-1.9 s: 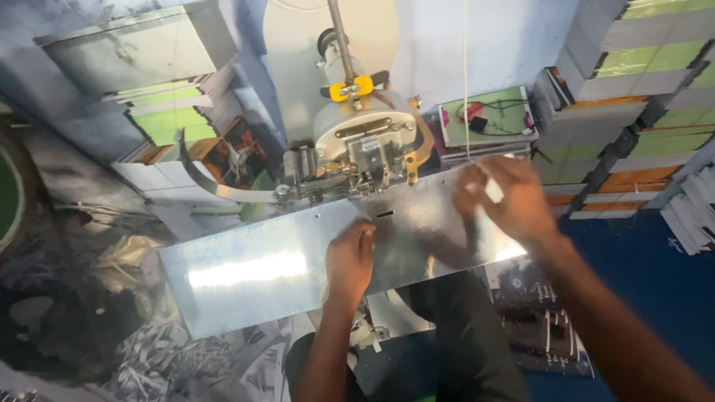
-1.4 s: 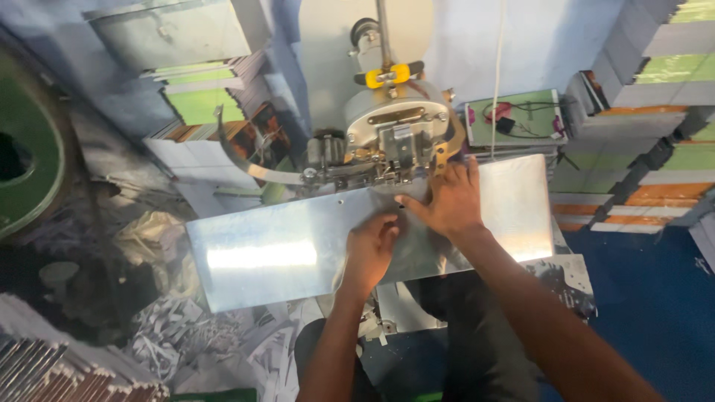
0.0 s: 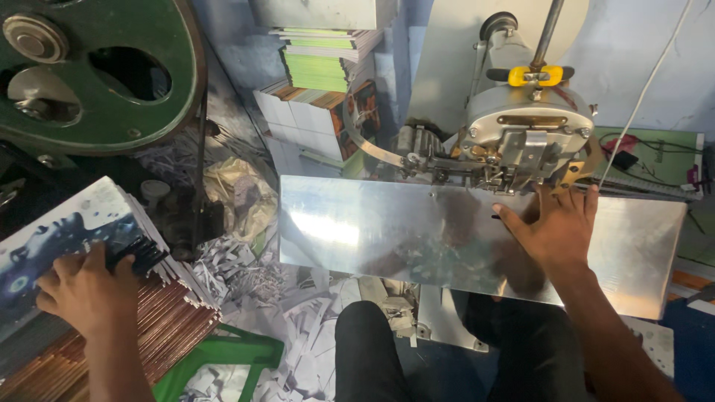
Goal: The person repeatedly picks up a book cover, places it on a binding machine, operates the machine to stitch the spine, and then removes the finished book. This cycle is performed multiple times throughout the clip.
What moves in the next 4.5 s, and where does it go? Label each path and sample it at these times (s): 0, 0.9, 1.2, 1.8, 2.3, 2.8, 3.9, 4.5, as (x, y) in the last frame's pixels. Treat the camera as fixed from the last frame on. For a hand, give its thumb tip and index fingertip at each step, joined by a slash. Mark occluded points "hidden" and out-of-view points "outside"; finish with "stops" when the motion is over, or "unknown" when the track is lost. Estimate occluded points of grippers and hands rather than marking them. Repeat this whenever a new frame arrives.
blue and white face-print notebook: (58, 248) (124, 273) (136, 276) (288, 254) (326, 240) (315, 246) (276, 252) (292, 214)
left hand: (123, 267)/(96, 260) (193, 279)/(188, 264) (209, 302)/(206, 282) (230, 245)/(212, 218) (273, 223)/(256, 202) (245, 259)/(250, 252) (184, 283)/(207, 277) (219, 201)/(221, 187)
right hand: (497, 211)/(539, 183) (219, 245)/(225, 255) (219, 249)/(220, 242) (357, 244)/(347, 228) (397, 237)/(389, 221) (394, 242)/(386, 226) (363, 285)/(353, 277) (359, 215)/(348, 207)

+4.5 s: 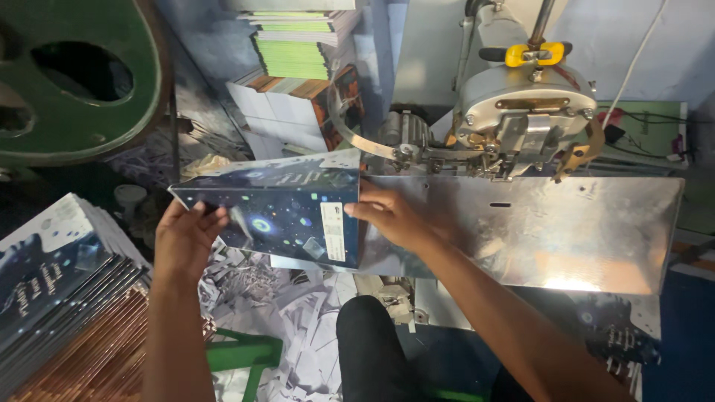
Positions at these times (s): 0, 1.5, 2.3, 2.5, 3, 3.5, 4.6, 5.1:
blue and white face-print notebook: (279, 214) (420, 233) (455, 235) (453, 237) (469, 237) (507, 241) (565, 239) (559, 240)
left hand: (200, 205)/(202, 190) (353, 195)/(343, 201) (387, 202)/(370, 196) (387, 205)/(379, 195) (402, 217)/(395, 195) (435, 223)/(431, 199) (481, 235)/(481, 200) (478, 241)/(478, 200)
right hand: (351, 212)/(339, 204) (482, 199)/(498, 208) (524, 216)/(530, 181) (521, 215)/(529, 180) (541, 217)/(551, 179) (582, 219)/(593, 183) (528, 203)/(535, 175) (543, 218)/(542, 181)

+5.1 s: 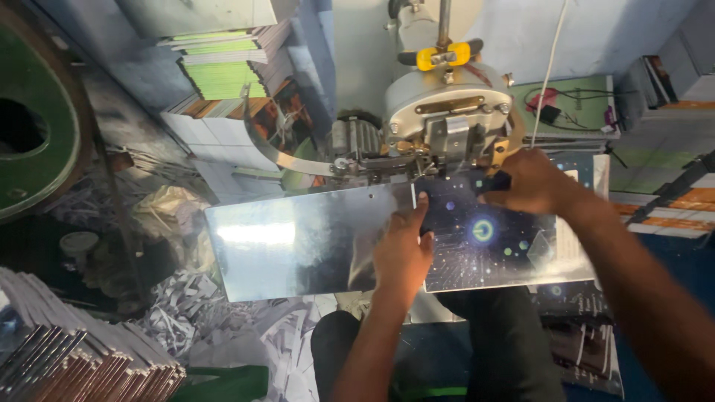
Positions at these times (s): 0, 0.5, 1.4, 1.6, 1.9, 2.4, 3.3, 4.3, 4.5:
blue and white face-print notebook: (503, 226) (522, 225) (713, 197) outside outside (572, 277) stops
left hand: (430, 237)/(423, 196) (443, 243)/(416, 218) (443, 251)/(427, 226) (444, 251)/(428, 226) (446, 251)/(430, 226) (447, 252)/(433, 230) (385, 256)/(367, 221) (6, 380)/outside (15, 374)/(19, 363)
right hand: (488, 204)/(483, 167) (528, 207)/(521, 162) outside outside outside (621, 287)/(634, 253) (454, 190)/(478, 167) (457, 189)/(482, 160) (427, 208)/(436, 192)

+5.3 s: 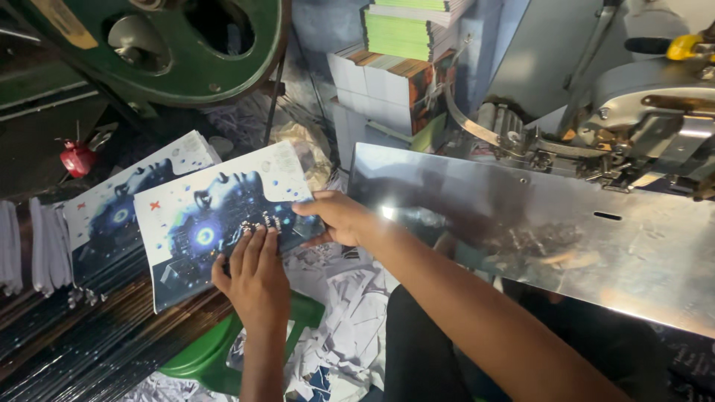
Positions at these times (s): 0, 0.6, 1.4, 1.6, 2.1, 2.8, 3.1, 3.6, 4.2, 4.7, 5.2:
blue and white face-print notebook: (227, 223) (352, 232) (445, 223) (434, 230) (413, 243) (416, 247) (415, 240) (385, 226) (375, 183) (388, 180) (415, 197)
left hand: (273, 251)/(272, 229) (282, 220)/(275, 193) (358, 221)/(357, 207) (333, 220)/(331, 216) (320, 257)/(326, 248) (327, 253)/(329, 252) (342, 286)/(340, 261) (317, 283)/(313, 260) (224, 201)/(265, 195) (310, 147)/(314, 138) (357, 153)/(355, 156)
right hand: (296, 206)/(293, 208) (417, 238)/(405, 223) (495, 251)/(485, 233) (496, 256)/(485, 237) (482, 260)/(467, 241) (484, 262)/(470, 245) (479, 257)/(466, 239) (492, 273)/(468, 238) (432, 254)/(437, 260) (451, 184)/(441, 181) (475, 187)/(478, 200)

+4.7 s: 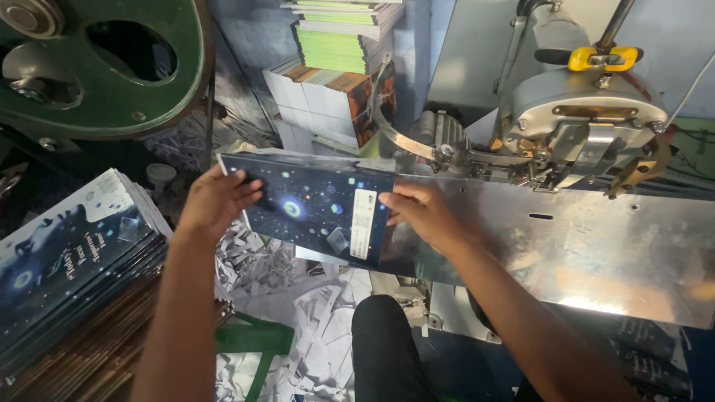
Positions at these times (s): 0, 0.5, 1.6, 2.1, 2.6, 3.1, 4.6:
blue and white face-print notebook: (313, 207) (348, 218) (464, 239) (487, 241) (490, 244) (512, 249) (642, 267)
left hand: (240, 175)/(243, 164) (294, 173)/(293, 176) (393, 194)/(380, 189) (415, 196)/(402, 190) (415, 196)/(403, 197) (430, 209)/(423, 194) (517, 243)/(521, 209)
right hand: (385, 198)/(377, 195) (411, 197)/(416, 208) (533, 207)/(537, 212) (553, 220)/(569, 180) (560, 226)/(571, 186) (579, 231)/(591, 192) (563, 229)/(582, 190)

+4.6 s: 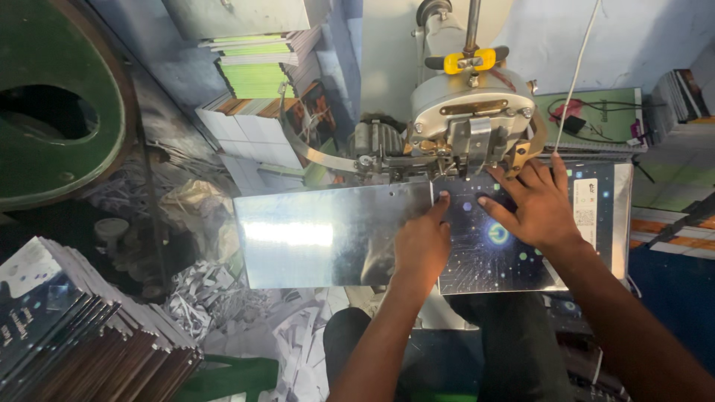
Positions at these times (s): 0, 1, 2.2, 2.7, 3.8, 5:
blue and white face-print notebook: (523, 229) (579, 234) outside (623, 298) stops
left hand: (448, 226)/(446, 193) (453, 227)/(434, 204) (448, 231)/(436, 227) (447, 234)/(436, 229) (447, 254)/(434, 217) (102, 337)/(15, 330)
right hand: (483, 205)/(492, 167) (569, 209)/(569, 157) outside (644, 312)/(651, 282) (463, 201)/(489, 166) (460, 198)/(485, 168)

